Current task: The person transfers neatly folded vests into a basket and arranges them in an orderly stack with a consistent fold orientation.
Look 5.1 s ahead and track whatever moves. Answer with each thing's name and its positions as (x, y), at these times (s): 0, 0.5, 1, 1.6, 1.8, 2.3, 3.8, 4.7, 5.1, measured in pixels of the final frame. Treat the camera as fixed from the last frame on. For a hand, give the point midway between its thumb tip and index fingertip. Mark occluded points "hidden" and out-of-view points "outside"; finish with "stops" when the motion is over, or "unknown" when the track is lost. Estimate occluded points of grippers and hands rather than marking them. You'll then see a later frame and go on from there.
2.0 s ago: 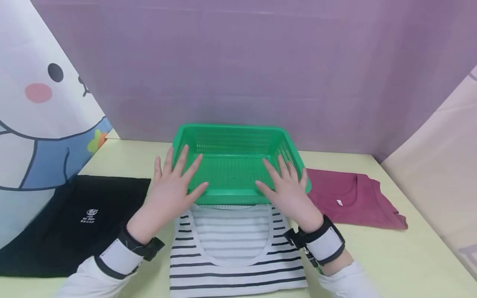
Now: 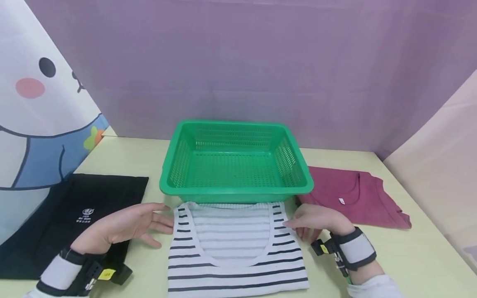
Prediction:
white vest with black stripes: (235, 248) (236, 248) (235, 248) (232, 248) (232, 248) (230, 248) (226, 256) (228, 250) (229, 247)
left hand: (166, 207) (176, 213) (183, 215) (192, 216) (194, 219) (196, 214) (196, 228) (194, 231) (190, 231)
right hand: (288, 230) (288, 238) (276, 231) (268, 226) (267, 226) (265, 231) (253, 245) (259, 235) (265, 233)

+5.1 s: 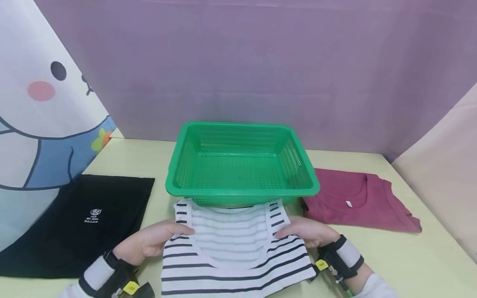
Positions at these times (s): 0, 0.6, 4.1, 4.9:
white vest with black stripes: (234, 249) (238, 248) (237, 236) (233, 204)
left hand: (195, 232) (196, 231) (184, 208) (189, 183)
right hand: (270, 235) (278, 234) (287, 213) (278, 188)

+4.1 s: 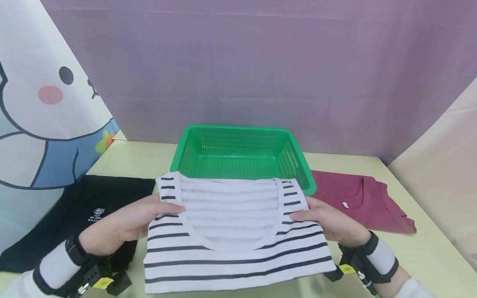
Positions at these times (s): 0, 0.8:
white vest with black stripes: (236, 233) (232, 203)
left hand: (185, 206) (190, 182)
right hand: (284, 212) (275, 188)

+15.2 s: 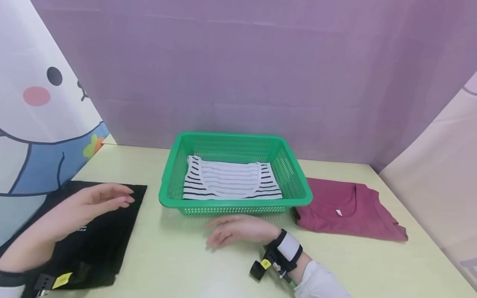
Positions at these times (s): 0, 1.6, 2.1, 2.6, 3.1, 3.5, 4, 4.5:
right hand: (209, 231) (150, 216) (147, 213) (139, 212) (132, 215) (122, 215) (117, 217) (116, 218)

